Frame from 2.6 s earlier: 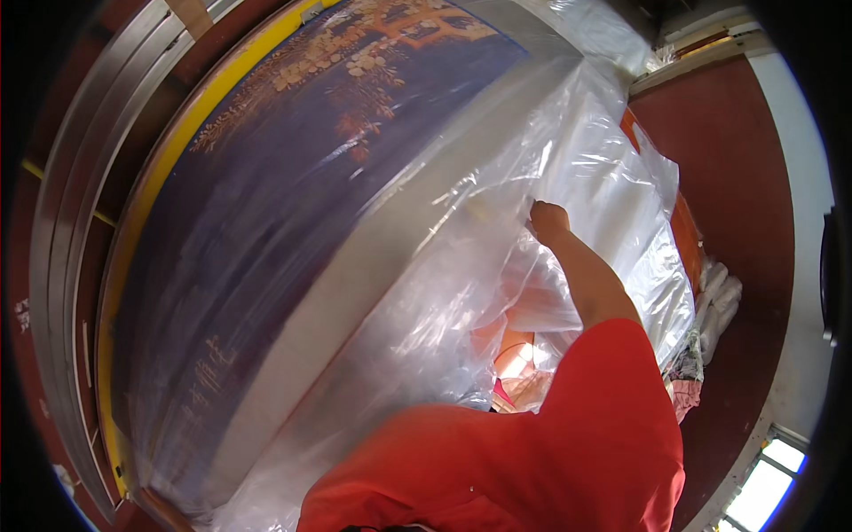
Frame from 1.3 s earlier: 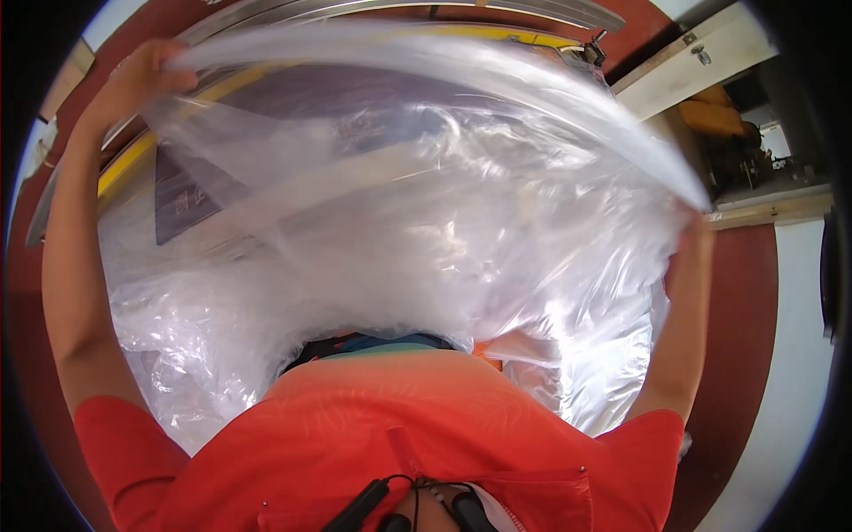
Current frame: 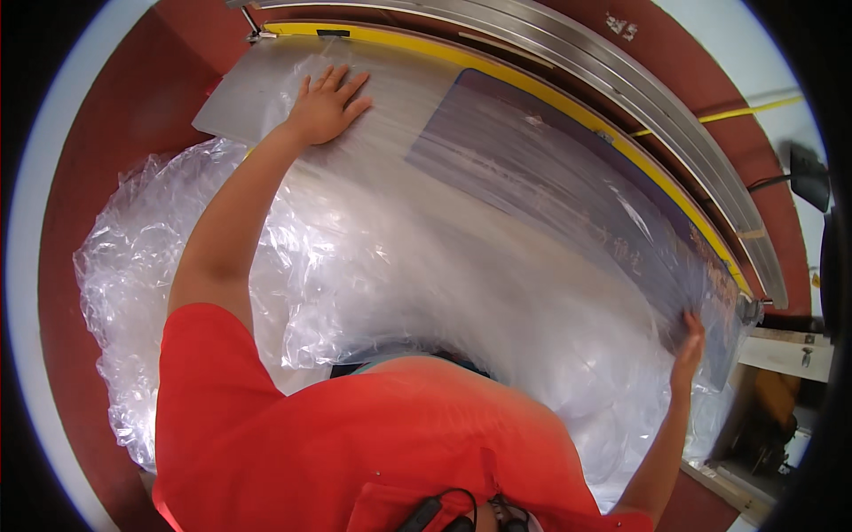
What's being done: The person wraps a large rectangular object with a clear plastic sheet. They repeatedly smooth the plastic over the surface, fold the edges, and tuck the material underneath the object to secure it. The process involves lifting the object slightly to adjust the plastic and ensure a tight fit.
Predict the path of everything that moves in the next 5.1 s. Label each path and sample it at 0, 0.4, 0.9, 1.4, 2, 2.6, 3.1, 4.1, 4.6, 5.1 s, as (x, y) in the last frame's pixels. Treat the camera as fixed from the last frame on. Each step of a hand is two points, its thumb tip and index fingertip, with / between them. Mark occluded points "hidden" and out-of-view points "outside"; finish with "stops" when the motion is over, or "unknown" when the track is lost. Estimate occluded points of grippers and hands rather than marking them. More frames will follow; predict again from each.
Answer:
large clear plastic sheet: (459, 266) (447, 255) (441, 250) (470, 256) (506, 276) (508, 275) (512, 252) (520, 235) (499, 242) (577, 313)
left hand: (369, 104)/(367, 74) (360, 116)/(344, 80) (343, 76)/(325, 74) (293, 79)/(290, 75) (248, 77)/(241, 78) (194, 88)/(199, 79) (283, 40)/(280, 47) (321, 19)/(330, 24) (296, 44)/(290, 45) (554, 178)/(540, 178)
right hand: (694, 334)/(690, 314) (690, 317)/(704, 306) (686, 304)/(703, 293) (650, 295)/(670, 268) (672, 292)/(697, 278) (654, 244)/(662, 236) (691, 243)/(686, 249) (700, 212)/(696, 222) (654, 194)/(650, 197) (687, 250)/(699, 256)

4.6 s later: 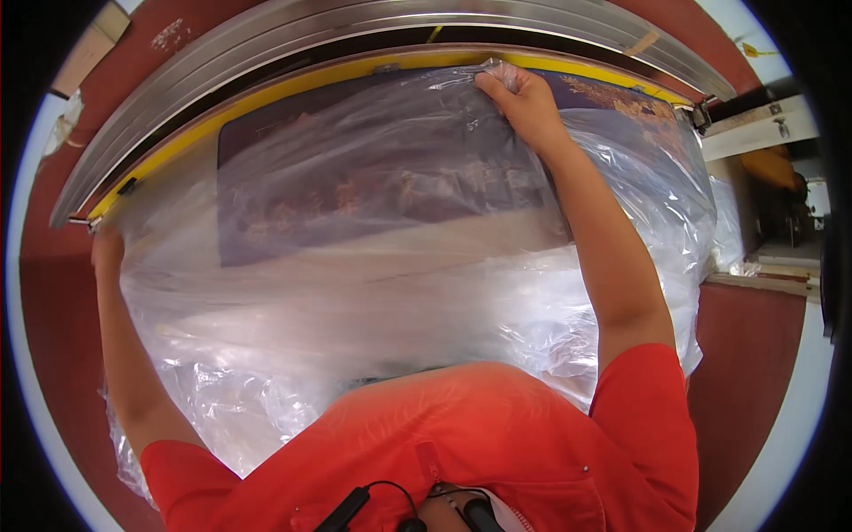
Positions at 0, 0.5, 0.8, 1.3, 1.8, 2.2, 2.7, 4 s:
large clear plastic sheet: (373, 246) (477, 273) (388, 288) (388, 293) (376, 244) (374, 220) (372, 221) (367, 331)
left hand: (123, 211)/(121, 213) (353, 167)/(340, 179) (145, 265)/(144, 278) (118, 306)/(123, 304) (115, 200)/(119, 202) (133, 162)/(140, 170) (128, 168)/(136, 168) unknown
right hand: (486, 82)/(488, 88) (574, 111)/(594, 106) (518, 204)/(547, 144) (589, 129)/(599, 129) (592, 81)/(594, 91) (587, 61)/(582, 73) (591, 58)/(581, 70) (714, 174)/(738, 150)

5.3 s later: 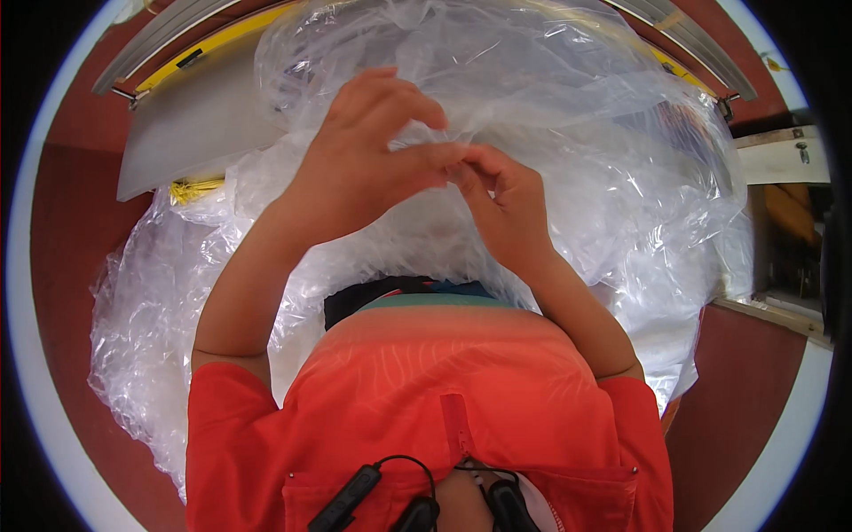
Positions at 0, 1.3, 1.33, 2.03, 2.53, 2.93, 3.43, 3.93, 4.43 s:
large clear plastic sheet: (506, 140) (540, 142) (545, 134) (372, 175) (349, 221) (303, 181) (442, 194) (523, 148) (458, 172)
left hand: (415, 151)/(443, 131) (173, 104)/(164, 103) (181, 98)/(170, 97) (158, 132)/(147, 124) (168, 105)/(171, 114) (169, 110)/(171, 117) (163, 111)/(156, 118) (164, 115)/(156, 127) (152, 129)/(147, 141)
right hand: (457, 172)/(446, 155) (803, 257)/(817, 255) unknown

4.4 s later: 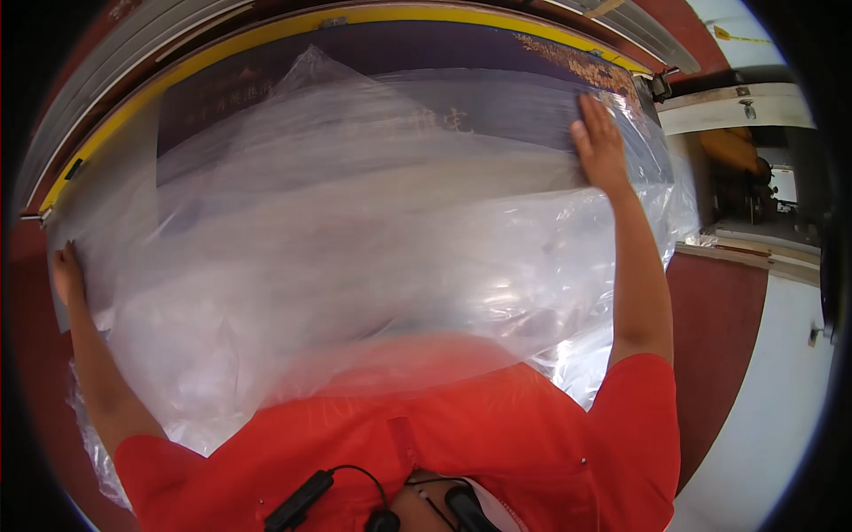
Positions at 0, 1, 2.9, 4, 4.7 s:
large clear plastic sheet: (366, 239) (358, 225) (362, 211) (390, 207) (252, 265)
left hand: (66, 243)/(66, 254) (39, 277)/(39, 280) (353, 29)/(337, 42) (67, 201)/(63, 205) (77, 216)/(74, 220)
right hand: (572, 127)/(590, 100) (590, 87)/(586, 93) (466, 49)/(467, 55) unknown

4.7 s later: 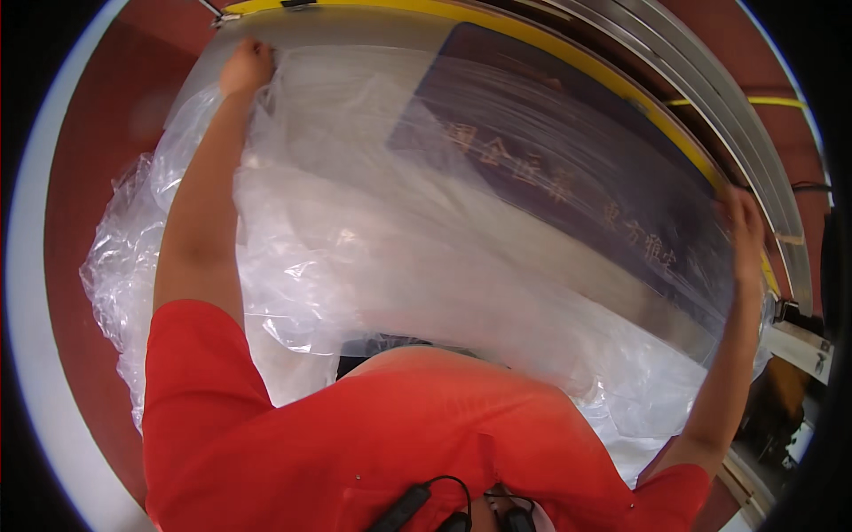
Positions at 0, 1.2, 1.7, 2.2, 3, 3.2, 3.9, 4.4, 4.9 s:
large clear plastic sheet: (433, 233) (559, 285) (561, 337) (550, 282) (564, 262) (557, 236) (526, 202) (534, 208) (519, 255)
left hand: (265, 46)/(257, 48) (260, 39)/(254, 41) (249, 45)/(245, 46) (243, 52)/(237, 56) (183, 75)/(197, 76) (188, 56)/(190, 56) (263, 12)/(254, 19) outside/(276, 3) (257, 18)/(254, 26)
right hand: (734, 204)/(730, 198) (719, 432)/(732, 416) (778, 420)/(778, 416) (729, 312)/(746, 303) (739, 244)/(742, 246) (761, 255)/(754, 256) (761, 238)/(755, 245) (753, 226)/(748, 233) (703, 205)/(699, 206)

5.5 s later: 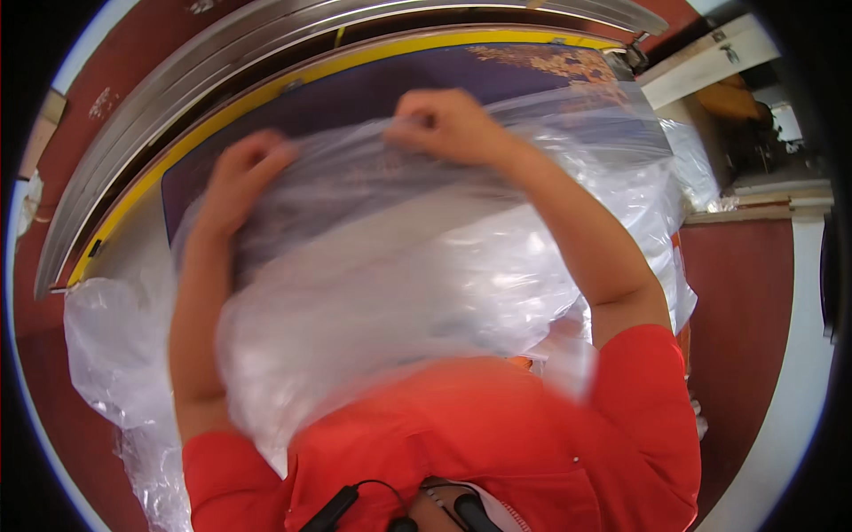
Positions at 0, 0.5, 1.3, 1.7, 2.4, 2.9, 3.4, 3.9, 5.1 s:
large clear plastic sheet: (393, 266) (371, 315) (325, 297) (283, 343) (329, 330) (372, 268) (373, 261) (365, 256) (382, 225)
left hand: (288, 156)/(287, 160) (122, 444)/(123, 450) (100, 315)/(98, 318) (100, 305)/(101, 310) (101, 297)/(101, 298) (99, 300)/(97, 305) (95, 316)/(93, 320) (94, 339)/(93, 344) (80, 297)/(80, 301)
right hand: (396, 132)/(402, 126) (546, 206)/(526, 196) (551, 86)/(551, 63) (180, 358)/(167, 332) (667, 227)/(494, 141) (662, 169)/(660, 179) (514, 106)/(528, 71) (540, 102)/(560, 68) (582, 51)/(585, 57)

